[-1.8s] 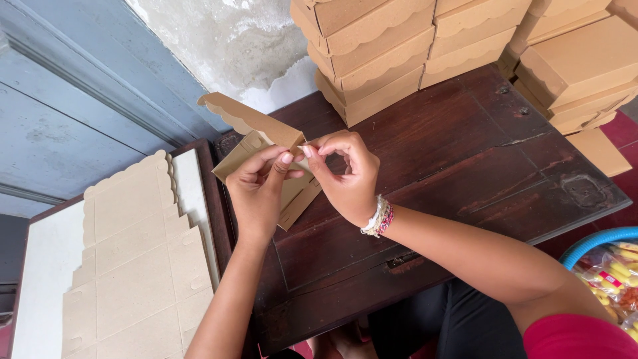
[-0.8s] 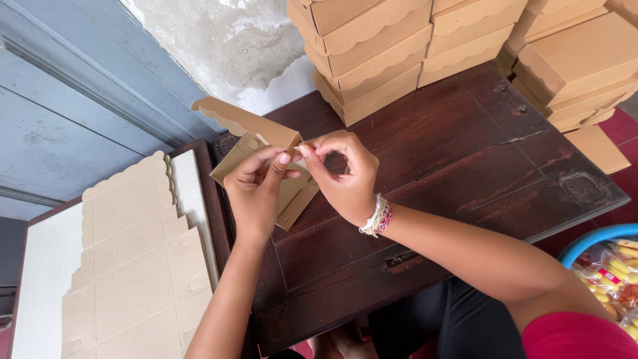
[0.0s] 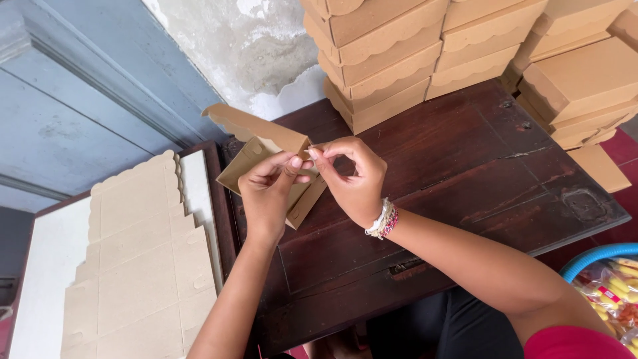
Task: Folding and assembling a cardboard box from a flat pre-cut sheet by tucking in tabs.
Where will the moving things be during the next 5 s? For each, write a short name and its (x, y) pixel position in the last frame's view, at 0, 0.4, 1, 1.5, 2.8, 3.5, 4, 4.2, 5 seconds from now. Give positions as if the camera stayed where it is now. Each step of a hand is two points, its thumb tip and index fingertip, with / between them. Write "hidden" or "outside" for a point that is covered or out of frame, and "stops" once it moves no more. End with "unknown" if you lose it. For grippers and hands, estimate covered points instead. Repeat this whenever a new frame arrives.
brown cardboard box with scalloped lid: (267, 163) (269, 163) (273, 157) (278, 154) (275, 153) (275, 155) (271, 151) stops
right hand: (312, 146)/(324, 155) (313, 150)/(324, 160) (310, 156)/(329, 152) (310, 156)/(321, 159) (313, 146)/(330, 152) (308, 151)/(324, 152) (309, 150)/(320, 155) (309, 150)/(319, 156) (309, 147)/(311, 161)

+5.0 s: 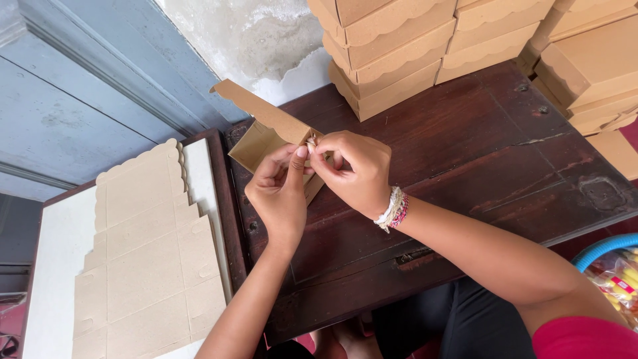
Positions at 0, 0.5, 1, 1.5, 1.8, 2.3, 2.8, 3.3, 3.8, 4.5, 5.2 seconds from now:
right hand: (314, 140)/(316, 154) (313, 137)/(316, 149) (314, 136)/(323, 140) (314, 137)/(323, 141) (315, 139)/(322, 142) (312, 138)/(320, 145) (311, 140)/(317, 149) (312, 141)/(318, 153) (311, 139)/(318, 148) (309, 143)/(317, 152) (308, 142)/(311, 144)

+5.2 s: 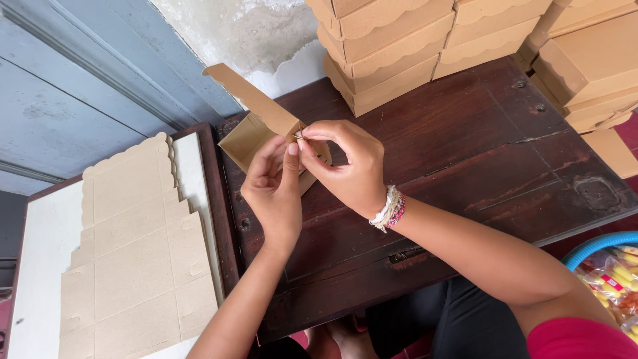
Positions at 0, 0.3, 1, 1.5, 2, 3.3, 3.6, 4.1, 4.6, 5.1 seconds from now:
brown cardboard box with scalloped lid: (269, 130) (268, 131) (266, 127) (264, 145) (271, 121) (263, 134) (263, 149) (273, 173) (275, 180) (262, 198)
left hand: (296, 144)/(288, 133) (294, 146)/(287, 138) (294, 145)/(289, 136) (295, 146)/(291, 138) (293, 144)/(290, 134) (284, 137)/(283, 129) (267, 130)/(269, 123) (275, 153)/(290, 147) (291, 173)/(290, 147) (284, 174)/(292, 151)
right hand: (301, 134)/(304, 136) (303, 136)/(308, 136) (302, 134)/(304, 137) (308, 134)/(311, 138) (300, 134)/(307, 136) (298, 135)/(298, 134) (304, 133)/(282, 140) (306, 193)/(308, 195) (312, 174)/(303, 169) (307, 184)/(308, 181)

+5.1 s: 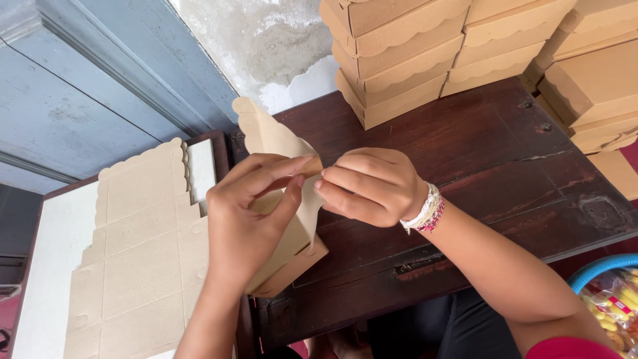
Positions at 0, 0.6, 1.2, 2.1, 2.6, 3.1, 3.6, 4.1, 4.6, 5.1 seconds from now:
brown cardboard box with scalloped lid: (279, 199) (277, 188) (275, 188) (280, 188) (283, 188) (293, 200) (345, 214) (358, 218) stops
left hand: (300, 178)/(308, 157) (306, 167)/(309, 148) (307, 164)/(311, 155) (302, 162)/(303, 154) (301, 162)/(304, 155) (331, 175)/(341, 164) (433, 236)/(433, 248) (432, 231)/(429, 243) (434, 241)/(440, 244) (433, 242)/(435, 248)
right hand: (320, 188)/(321, 186) (319, 162)/(314, 170) (317, 157)/(318, 167) (321, 156)/(307, 167) (316, 159)/(306, 166) (344, 172)/(337, 176) (445, 239)/(437, 247) (448, 253)/(444, 250) (442, 254)/(443, 262) (447, 250)/(447, 262)

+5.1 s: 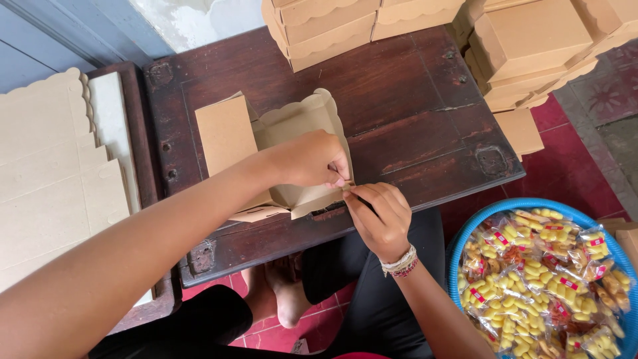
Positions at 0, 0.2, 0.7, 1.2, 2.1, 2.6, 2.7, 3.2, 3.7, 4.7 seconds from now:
right hand: (346, 187)/(345, 199) (347, 189)/(345, 199) (345, 189)/(346, 201) (345, 190)/(346, 201) (349, 189)/(346, 198) (360, 190)/(362, 184) (352, 188)/(358, 188) (344, 201)/(353, 196) (346, 202)/(349, 194) (348, 203)/(346, 198)

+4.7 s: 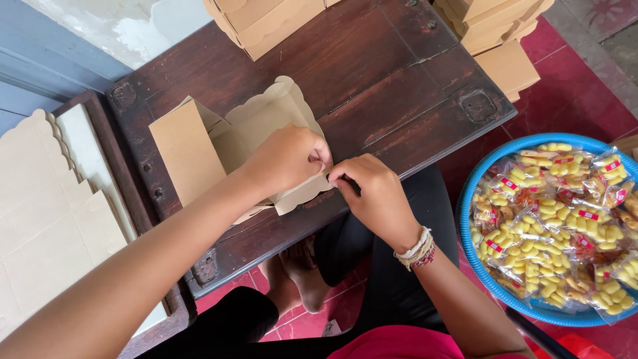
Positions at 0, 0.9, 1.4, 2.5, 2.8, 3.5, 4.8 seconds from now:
left hand: (321, 165)/(327, 170) (321, 183)/(323, 177) (312, 185)/(319, 180) (313, 182)/(322, 178) (315, 182)/(320, 177) (319, 180)/(321, 172) (313, 181)/(322, 174)
right hand: (335, 184)/(332, 180) (334, 182)/(350, 161) (333, 182)/(349, 163) (328, 183)/(353, 164) stops

